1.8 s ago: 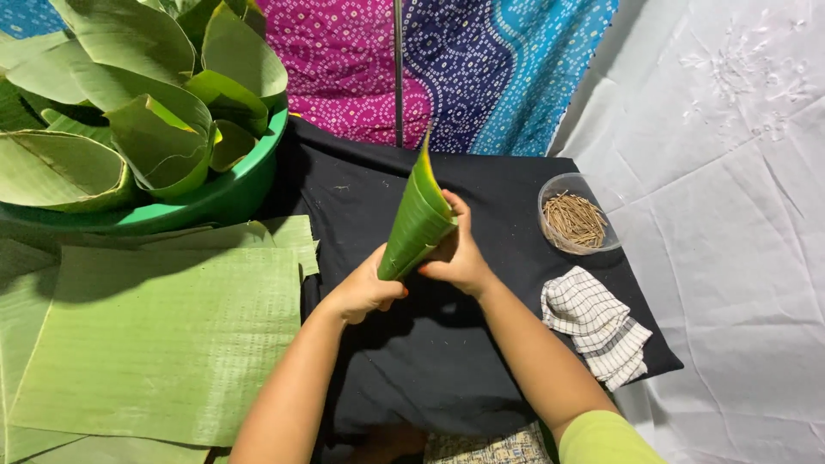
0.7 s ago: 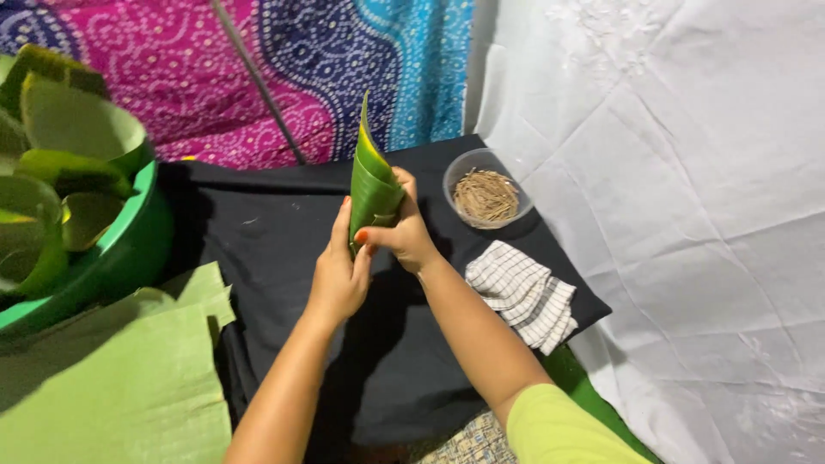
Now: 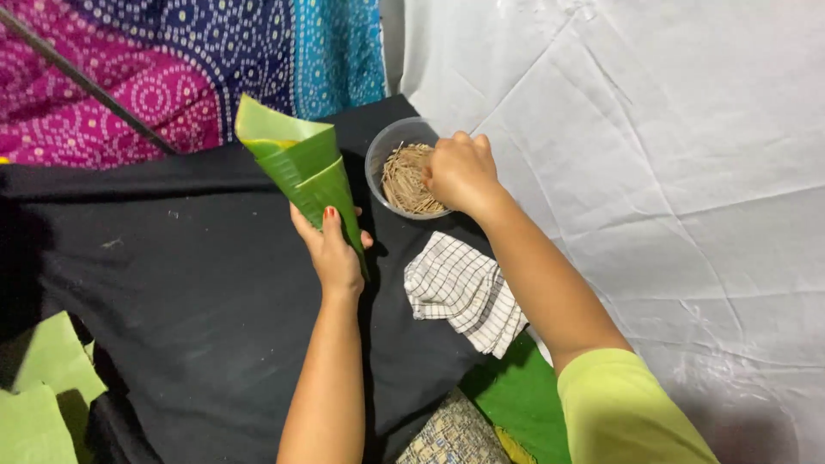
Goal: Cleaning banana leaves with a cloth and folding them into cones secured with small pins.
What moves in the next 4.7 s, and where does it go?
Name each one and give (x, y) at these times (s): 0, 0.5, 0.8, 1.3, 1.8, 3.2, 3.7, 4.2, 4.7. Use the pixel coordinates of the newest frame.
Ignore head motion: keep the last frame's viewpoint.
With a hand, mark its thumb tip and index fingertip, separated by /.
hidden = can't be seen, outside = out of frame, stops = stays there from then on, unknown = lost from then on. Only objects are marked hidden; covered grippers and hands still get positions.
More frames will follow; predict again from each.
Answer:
rolled banana leaf cone: (312, 180) (319, 177) (316, 177) (305, 174) (301, 172) (300, 170) (300, 167) (296, 168) (326, 164)
left hand: (322, 206)/(291, 190) (329, 210)/(298, 189) (325, 208)/(294, 188) (316, 207)/(279, 187) (318, 207)/(278, 188) (319, 209)/(273, 185) (317, 210)/(273, 183) (312, 209)/(267, 185) (357, 204)/(303, 174)
right hand: (428, 180)/(432, 182) (422, 171)/(423, 172) (384, 167)/(374, 164) (347, 175)/(340, 185) (340, 177)/(335, 186) (338, 188)/(334, 190) (337, 187)/(332, 187) (353, 172)/(349, 174) (349, 173)/(350, 178)

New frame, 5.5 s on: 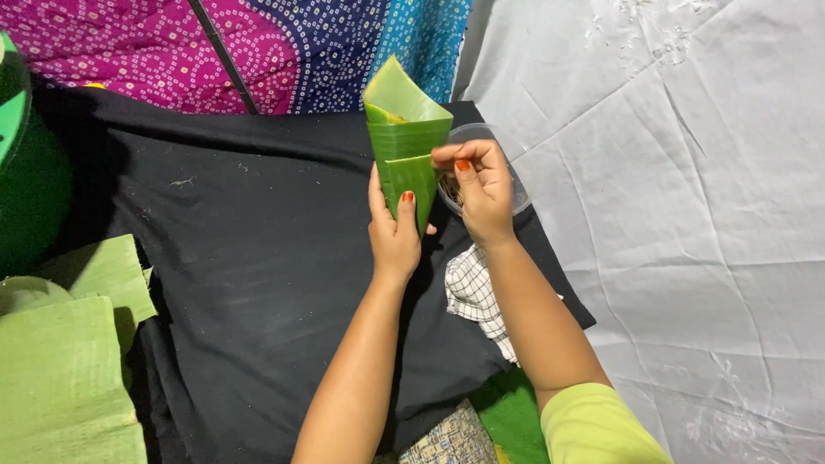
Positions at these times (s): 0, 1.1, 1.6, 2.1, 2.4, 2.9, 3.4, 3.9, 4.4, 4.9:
rolled banana leaf cone: (407, 155) (400, 155) (391, 154) (395, 153) (390, 153) (392, 154) (391, 153) (389, 150) (397, 150) (366, 157)
left hand: (404, 193)/(375, 163) (395, 197)/(365, 165) (388, 196)/(359, 168) (391, 197)/(361, 167) (387, 197)/(354, 168) (387, 198)/(355, 168) (385, 198)/(354, 167) (384, 198)/(350, 166) (401, 196)/(379, 171) (363, 180)/(333, 166)
right hand: (461, 156)/(458, 157) (420, 179)/(419, 182) (424, 177)/(423, 182) (419, 177)/(416, 183) (416, 183)/(412, 187) (415, 181)/(410, 184) (410, 181)/(406, 182) (419, 178)/(414, 181) (426, 168)/(423, 174) (412, 185)/(412, 191)

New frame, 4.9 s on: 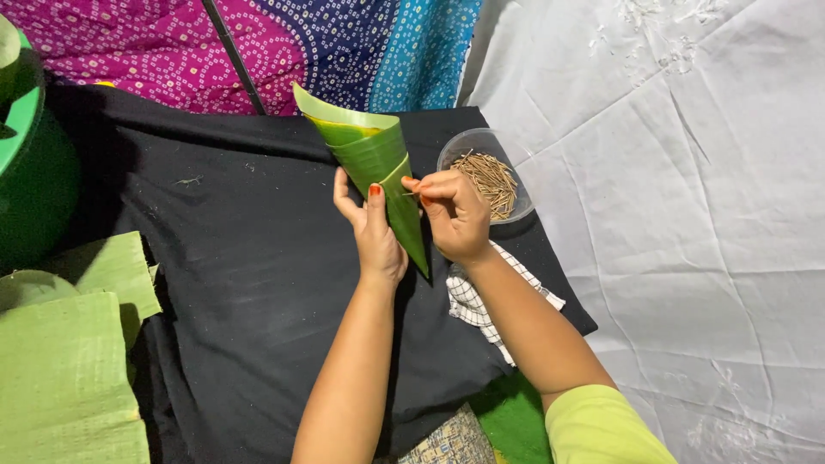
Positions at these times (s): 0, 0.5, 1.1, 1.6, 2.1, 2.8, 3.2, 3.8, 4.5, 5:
rolled banana leaf cone: (375, 162) (384, 163) (365, 162) (392, 187) (403, 209) (373, 193) stops
left hand: (372, 185)/(342, 171) (391, 195)/(358, 178) (380, 197)/(336, 179) (410, 201)/(355, 153) (415, 245)/(408, 236) (388, 212)/(376, 210) stops
right hand: (419, 189)/(419, 195) (410, 194)/(412, 199) (424, 190)/(401, 183) (428, 251)/(433, 240) (455, 250)/(449, 225) (437, 208)/(450, 215) (428, 191)/(429, 170) (414, 190)/(421, 192) (406, 196)/(411, 202) (406, 194)/(408, 201)

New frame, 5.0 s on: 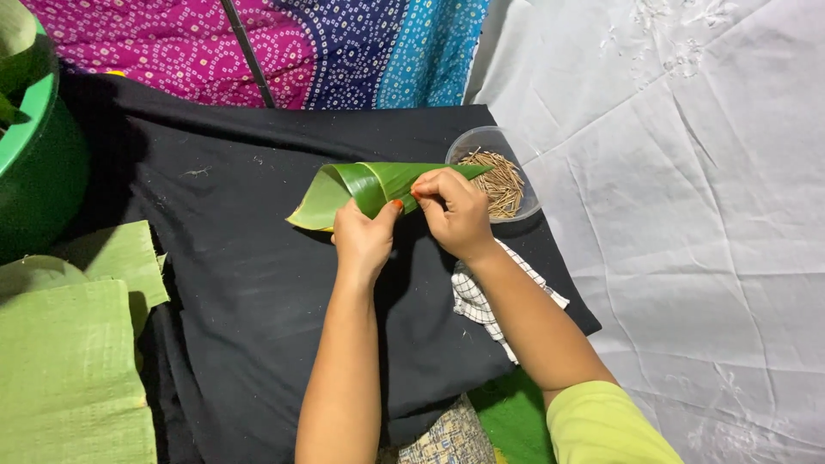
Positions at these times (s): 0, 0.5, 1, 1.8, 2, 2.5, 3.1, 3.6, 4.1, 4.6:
right hand: (416, 186)/(417, 194) (423, 187)/(426, 180) (425, 178)/(429, 174) (425, 175)/(431, 173) (427, 181)/(432, 177) (425, 185)/(433, 178) (419, 189)/(428, 186) (432, 179)/(437, 173) (428, 180)/(439, 175) (421, 224)/(421, 168)

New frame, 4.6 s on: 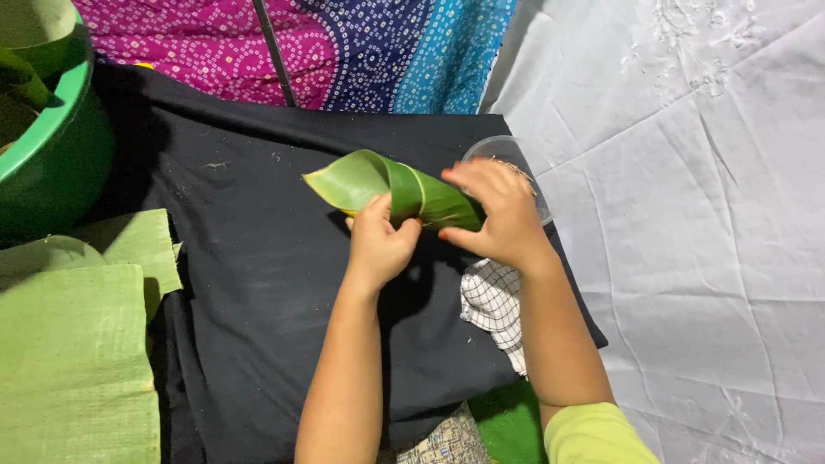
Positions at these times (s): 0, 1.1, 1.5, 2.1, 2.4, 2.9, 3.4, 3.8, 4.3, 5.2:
rolled banana leaf cone: (407, 193) (468, 204) (511, 173) (260, 123) (66, 111) (11, 77) (16, 29) outside outside outside
left hand: (415, 224)/(416, 207) (468, 277)/(467, 225) (441, 206)/(456, 228) (218, 185)/(223, 187) (36, 178)/(65, 169) outside outside outside outside outside
right hand: (439, 229)/(443, 175) (481, 238)/(447, 165) (556, 191)/(490, 135) (375, 100)/(312, 67) (225, 75)/(187, 53) (173, 46)/(151, 31) (153, 33)/(155, 9) outside (1, 129)/(55, 101) (24, 113)/(22, 33)

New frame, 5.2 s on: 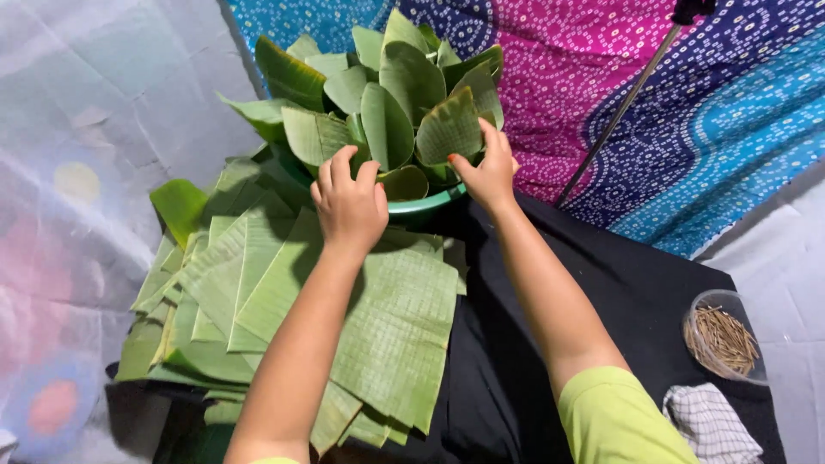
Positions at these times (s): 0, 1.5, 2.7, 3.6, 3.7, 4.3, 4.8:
white checkered cloth: (712, 424) (712, 424) (738, 417) (540, 334) (541, 330) (599, 342) (667, 338)
flat rectangular banana leaf: (355, 322) (418, 344) (632, 371) (624, 338) stops
left hand: (375, 187)/(374, 168) (323, 323)/(317, 304) (500, 353)/(499, 334) (492, 339)/(493, 327) (493, 339)/(490, 322) (491, 336)/(497, 322) (492, 339)/(491, 329)
right hand: (453, 157)/(477, 120) (515, 368)/(515, 338) (691, 428)/(713, 393) (519, 351)/(512, 317) (509, 349)/(506, 310) (561, 354)/(563, 324) (656, 350)/(657, 326)

